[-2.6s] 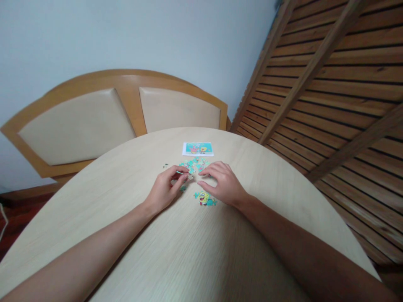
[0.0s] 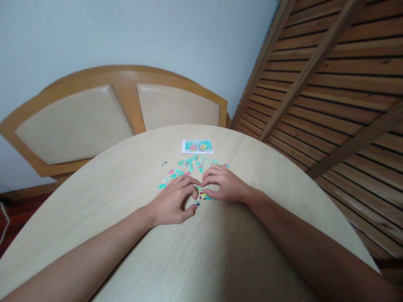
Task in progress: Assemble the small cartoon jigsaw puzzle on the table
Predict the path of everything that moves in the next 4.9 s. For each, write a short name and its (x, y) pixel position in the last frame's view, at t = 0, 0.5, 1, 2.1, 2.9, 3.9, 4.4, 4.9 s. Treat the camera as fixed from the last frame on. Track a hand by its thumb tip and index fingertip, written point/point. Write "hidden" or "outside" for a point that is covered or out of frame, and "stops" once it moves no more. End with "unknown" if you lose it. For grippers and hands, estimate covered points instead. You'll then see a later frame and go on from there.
left hand: (194, 207)/(196, 201) (169, 169)/(169, 163) (167, 168)/(169, 168) (184, 181)/(189, 177) (187, 183)/(190, 172) (188, 191)/(200, 181) (190, 186)/(194, 177) (188, 184)/(192, 172)
right hand: (203, 190)/(201, 188) (207, 177)/(204, 178) (207, 178)/(204, 179) (207, 179)/(204, 181) (206, 179)/(204, 181) (205, 183)/(196, 176) (203, 175)/(199, 166) (193, 167)/(188, 150)

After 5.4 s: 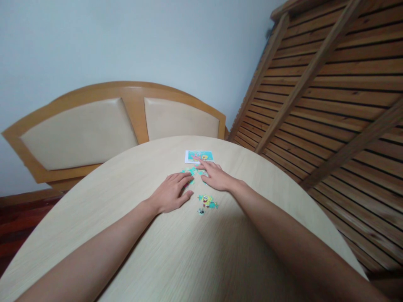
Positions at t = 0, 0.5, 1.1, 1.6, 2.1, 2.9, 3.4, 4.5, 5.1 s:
teal puzzle piece: hidden hidden hidden (220, 208) (214, 212) (212, 210) (210, 209) (212, 207) (213, 207)
left hand: (192, 193)/(195, 180) (194, 197)/(200, 183) (199, 216)/(212, 206) (200, 214)/(213, 205) (198, 209)/(209, 205) stops
right hand: (202, 177)/(196, 158) (207, 185)/(201, 176) (221, 192)/(214, 188) (224, 212)/(216, 208) (218, 218)/(214, 208) (213, 216)/(209, 206) (211, 215)/(209, 206) (213, 214)/(210, 205) (213, 206)/(213, 208)

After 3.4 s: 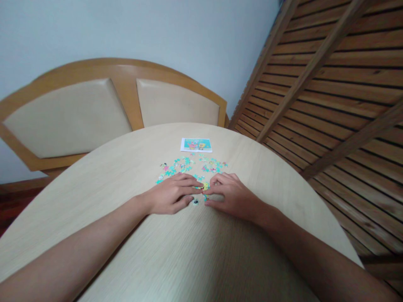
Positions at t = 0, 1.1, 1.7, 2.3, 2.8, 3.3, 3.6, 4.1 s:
right hand: (206, 205)/(204, 196) (208, 203)/(205, 194) (208, 195)/(208, 197) (206, 200)/(208, 204) (208, 202)/(208, 204) (207, 205)/(208, 199) (207, 206)/(206, 199) (206, 205)/(200, 199)

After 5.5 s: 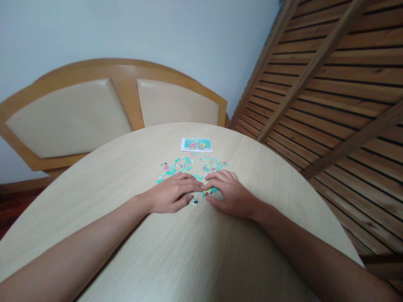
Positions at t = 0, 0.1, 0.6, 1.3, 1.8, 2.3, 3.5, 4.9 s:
pink puzzle piece: hidden hidden hidden hidden (180, 173) (180, 173) (180, 175) (191, 183)
left hand: (192, 197)/(207, 192) (193, 198)/(208, 195) (197, 206)/(204, 198) (189, 190)/(202, 188) (194, 200)/(206, 198) (194, 201)/(205, 199) (179, 176)/(183, 172) (190, 184)/(192, 181)
right hand: (207, 197)/(205, 191) (212, 190)/(209, 185) (228, 170)/(223, 162) (230, 170)/(223, 163) (225, 170)/(220, 164) (222, 172)/(221, 164) (221, 175)/(220, 165) (216, 181)/(209, 175)

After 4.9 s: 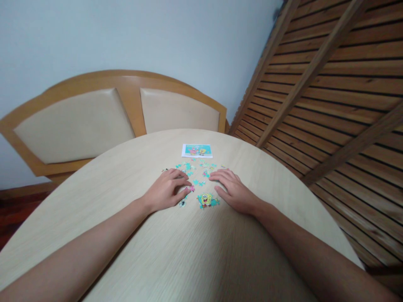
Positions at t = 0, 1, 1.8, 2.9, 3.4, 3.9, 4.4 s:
puzzle piece with black shoe print: (165, 170) (165, 170) (164, 170) (166, 170) (204, 189) (206, 198) (212, 205)
left hand: (191, 190)/(193, 187) (160, 181)/(159, 181) (163, 176)/(170, 176) (164, 171)/(163, 172) (200, 191)/(203, 193) (204, 194)/(202, 193) (200, 206)/(207, 204)
right hand: (216, 187)/(209, 181) (211, 198)/(205, 191) (211, 198)/(205, 191) (211, 197)/(205, 191) (209, 191)/(206, 188) (212, 198)/(207, 198) (218, 204)/(206, 203)

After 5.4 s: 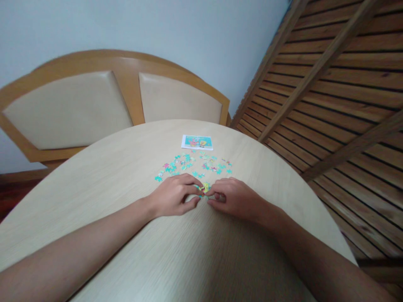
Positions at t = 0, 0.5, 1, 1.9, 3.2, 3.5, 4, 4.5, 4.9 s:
puzzle piece with black shoe print: hidden hidden (180, 195) (186, 201) (199, 199) stops
left hand: (198, 199)/(206, 197) (192, 185)/(198, 184) (176, 194)/(176, 191) (182, 203)/(191, 200) (199, 202)/(198, 197) (196, 190)/(201, 184) (197, 198)/(204, 186) (187, 175)/(192, 172) (175, 175)/(171, 178)
right hand: (210, 201)/(209, 200) (213, 198)/(202, 192) (210, 196)/(202, 189) (210, 196)/(202, 189) (208, 199)/(201, 191) (208, 199)/(200, 191) (208, 199)/(200, 192) (208, 197)/(201, 192) (209, 193)/(202, 190)

